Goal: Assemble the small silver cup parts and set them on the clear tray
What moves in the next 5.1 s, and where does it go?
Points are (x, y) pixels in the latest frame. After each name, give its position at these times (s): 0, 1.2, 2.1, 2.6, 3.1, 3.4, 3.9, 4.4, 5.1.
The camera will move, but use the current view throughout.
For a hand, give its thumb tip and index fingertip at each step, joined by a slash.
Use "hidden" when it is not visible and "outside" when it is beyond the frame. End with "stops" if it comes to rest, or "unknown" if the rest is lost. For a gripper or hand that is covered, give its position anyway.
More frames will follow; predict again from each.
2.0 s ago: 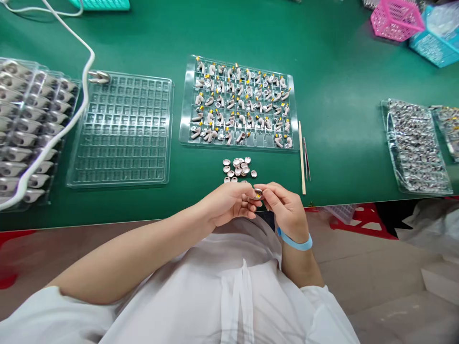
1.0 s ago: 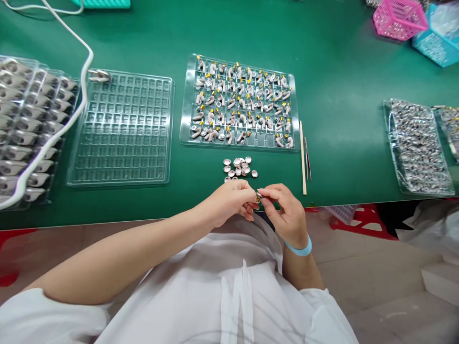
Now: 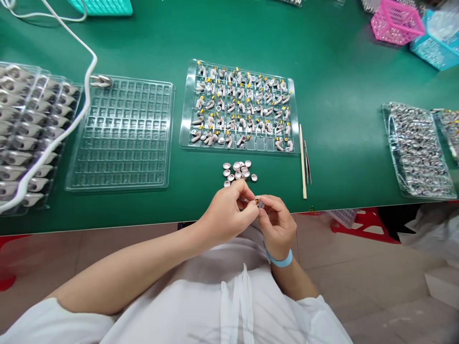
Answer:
small silver cup part assembly: (260, 204) (256, 204) (255, 201) (253, 203) (256, 202) (256, 201) (255, 206) (253, 210) (252, 210)
left hand: (254, 204)/(251, 205) (251, 207)/(248, 207) (252, 202)/(246, 201) (253, 204)/(247, 202) (258, 204)/(251, 204) (260, 206)/(257, 202) (256, 209)/(257, 209) (252, 214)/(255, 212) (251, 212)/(253, 212)

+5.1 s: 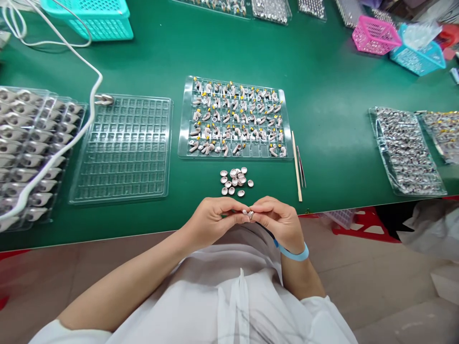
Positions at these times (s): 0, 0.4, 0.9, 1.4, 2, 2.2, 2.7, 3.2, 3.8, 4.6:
small silver cup part assembly: (249, 215) (249, 216) (250, 210) (249, 210) (249, 206) (249, 207) (251, 205) (249, 204) stops
left hand: (248, 217)/(250, 217) (246, 216)/(252, 218) (246, 213)/(251, 210) (244, 212)/(250, 211) (250, 210)/(248, 209) (250, 208)/(249, 211) (251, 207)/(249, 210) (252, 205)/(249, 208) (252, 207)/(250, 211) (251, 208)/(250, 215)
right hand: (254, 218)/(252, 212) (253, 218)/(252, 211) (255, 215)/(250, 203) (255, 214)/(248, 204) (256, 213)/(248, 199) (256, 213)/(248, 200) (257, 211)/(251, 201) (255, 214)/(249, 197) (256, 212)/(250, 201) (254, 215)/(249, 202)

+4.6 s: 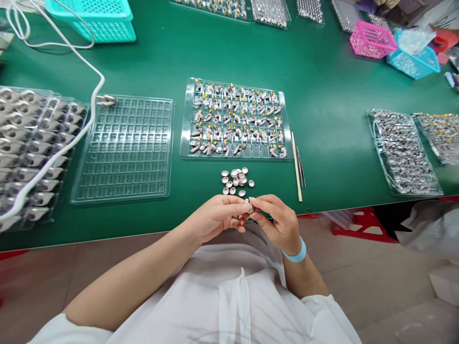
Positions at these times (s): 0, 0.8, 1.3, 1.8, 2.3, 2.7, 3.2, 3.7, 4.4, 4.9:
small silver cup part assembly: (250, 206) (250, 204) (247, 204) (247, 204) (248, 204) (253, 206) (259, 205) (261, 203) (259, 203) (257, 204)
left hand: (252, 207)/(251, 214) (254, 207)/(249, 213) (253, 206)/(246, 214) (251, 204)/(245, 215) (253, 204)/(246, 215) (255, 205)/(250, 215) (263, 205)/(251, 217) (264, 204)/(251, 216) (260, 204)/(248, 216) (258, 204)/(247, 216)
right hand: (255, 215)/(251, 201) (255, 214)/(252, 201) (252, 215)/(248, 202) (253, 213)/(247, 200) (253, 213)/(249, 200) (257, 213)/(254, 201) (263, 211)/(260, 203) (264, 209)/(261, 201) (263, 208)/(261, 200) (259, 209)/(260, 202)

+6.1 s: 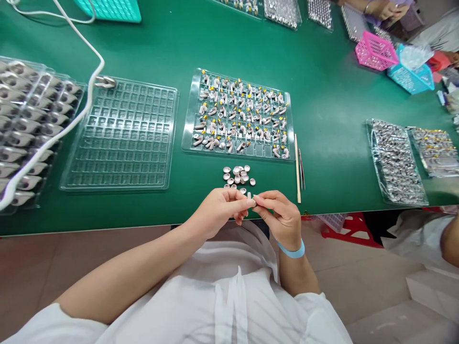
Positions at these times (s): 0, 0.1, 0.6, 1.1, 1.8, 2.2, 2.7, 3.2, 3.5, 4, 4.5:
small silver cup part assembly: (252, 201) (252, 201) (252, 201) (252, 199) (252, 200) (249, 199) (251, 203) (254, 208) (252, 211) stops
left hand: (258, 202)/(247, 210) (258, 201)/(247, 210) (258, 201)/(247, 210) (256, 199)/(245, 209) (254, 201)/(247, 211) (252, 201)/(248, 209) (253, 202)/(249, 212) (254, 210)/(253, 206) (254, 213)/(255, 211) (254, 216)/(253, 218) (254, 216)/(253, 216)
right hand: (257, 208)/(253, 200) (257, 208)/(253, 199) (258, 209)/(254, 200) (259, 208)/(257, 196) (255, 209)/(256, 196) (254, 208)/(251, 197) (254, 210)/(252, 198) (257, 214)/(252, 201) (257, 216)/(252, 205) stops

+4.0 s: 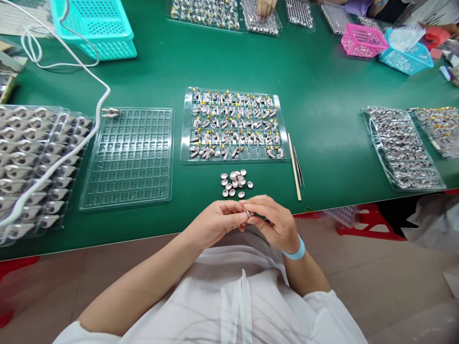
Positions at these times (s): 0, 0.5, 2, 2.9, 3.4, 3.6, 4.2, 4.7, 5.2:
left hand: (250, 217)/(250, 219) (251, 217)/(251, 218) (251, 214)/(249, 210) (251, 213)/(252, 215) (250, 213)/(249, 213) (251, 214)/(249, 212) (253, 214)/(249, 194) (256, 223)/(260, 202) (258, 223)/(260, 207)
right hand: (252, 220)/(243, 209) (254, 219)/(247, 208) (254, 217)/(249, 204) (255, 216)/(249, 206) (257, 216)/(248, 206) (258, 216)/(249, 207) (259, 216)/(252, 207) (258, 220)/(249, 211) (257, 222)/(252, 212)

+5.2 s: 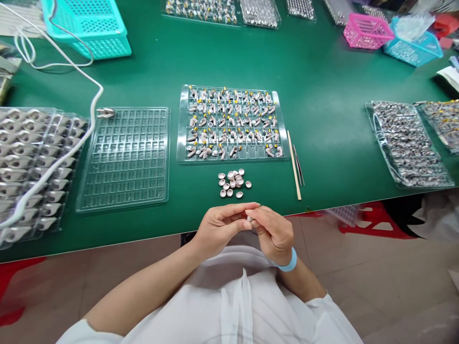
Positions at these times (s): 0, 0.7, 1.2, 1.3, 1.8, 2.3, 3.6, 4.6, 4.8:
left hand: (255, 224)/(257, 208) (258, 220)/(256, 204) (254, 220)/(251, 211) (254, 221)/(250, 213) (251, 218)/(252, 211) (249, 216)/(254, 212) (250, 227)/(257, 202) (249, 223)/(260, 208) (247, 221)/(256, 207)
right hand: (254, 223)/(248, 213) (259, 220)/(253, 210) (261, 217)/(254, 207) (260, 218)/(254, 206) (257, 215)/(250, 202) (256, 217)/(250, 204) (255, 223)/(244, 213) stops

